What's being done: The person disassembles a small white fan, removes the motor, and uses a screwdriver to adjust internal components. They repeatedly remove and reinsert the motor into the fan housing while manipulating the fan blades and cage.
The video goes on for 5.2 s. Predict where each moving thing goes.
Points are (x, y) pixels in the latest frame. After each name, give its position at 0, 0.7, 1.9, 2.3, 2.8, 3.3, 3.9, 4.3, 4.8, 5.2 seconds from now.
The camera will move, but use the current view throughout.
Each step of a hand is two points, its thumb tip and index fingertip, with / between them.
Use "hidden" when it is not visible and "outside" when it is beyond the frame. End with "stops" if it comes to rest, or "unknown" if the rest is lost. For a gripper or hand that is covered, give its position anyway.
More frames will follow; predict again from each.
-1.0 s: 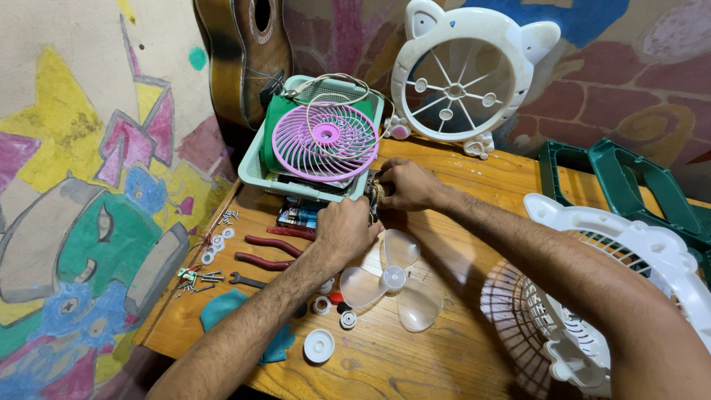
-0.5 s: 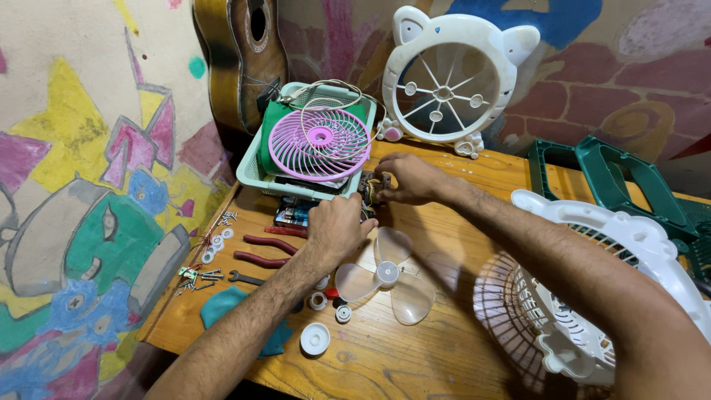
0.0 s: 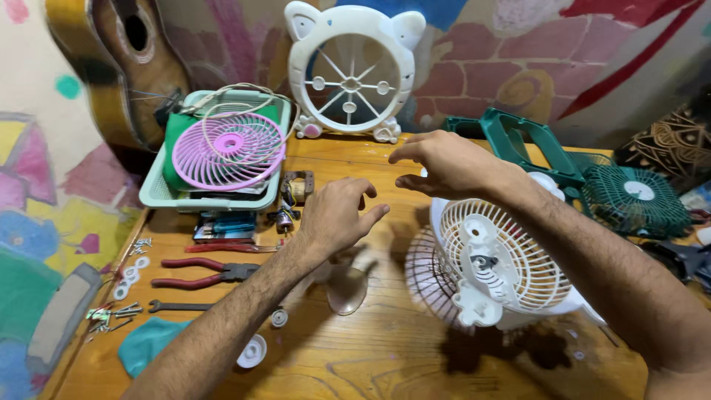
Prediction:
white fan housing with grille: (500, 253) (519, 258) (517, 262) (509, 252) stops
small black plastic link: (483, 262) (495, 265) (501, 242) (470, 224) (347, 212) (315, 215) (322, 209) (318, 215) stops
left hand: (386, 210)/(369, 197) (500, 249)/(491, 227) (499, 250)/(503, 236) (461, 233)/(463, 213) (323, 204)/(316, 194) (285, 216)/(279, 209) (293, 226)/(286, 218) (326, 240)/(319, 230) (433, 257)/(406, 226) (448, 256)/(448, 235)
right hand: (402, 187)/(396, 163) (507, 263)/(503, 251) (515, 257)/(508, 250) (489, 240)/(479, 225) (366, 222)/(360, 209) (329, 222)/(322, 210) (325, 216)/(318, 209) (339, 198)/(333, 184) (465, 219)/(464, 199) (534, 227)/(535, 206)

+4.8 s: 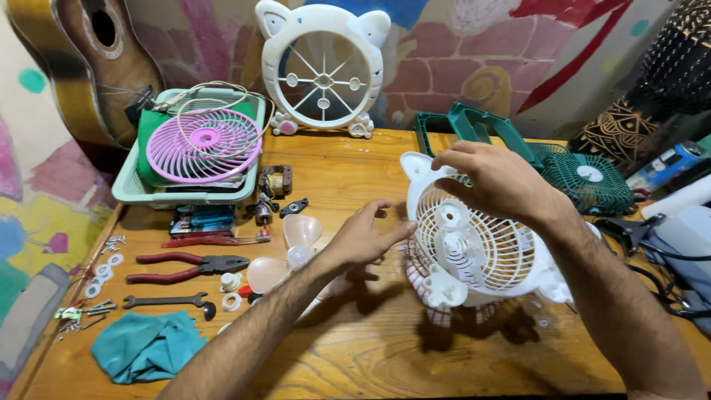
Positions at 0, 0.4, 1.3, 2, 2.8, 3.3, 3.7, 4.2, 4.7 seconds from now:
white fan housing with grille: (478, 236) (478, 230) (390, 146) (380, 148) (387, 152) (393, 144) stops
left hand: (412, 228)/(386, 205) (426, 230)/(426, 213) (346, 158)/(349, 151) (336, 157)/(337, 150) (356, 146)/(328, 105) (484, 143)/(478, 89) (526, 144)/(527, 95) (503, 145)/(507, 99) (500, 148)/(503, 103)
right hand: (439, 189)/(438, 171) (500, 193)/(500, 174) (461, 167)/(462, 137) (453, 159)/(453, 132) (497, 148)/(501, 120) (538, 139)/(547, 108) (553, 140)/(574, 93) (537, 144)/(558, 92) (538, 144)/(556, 95)

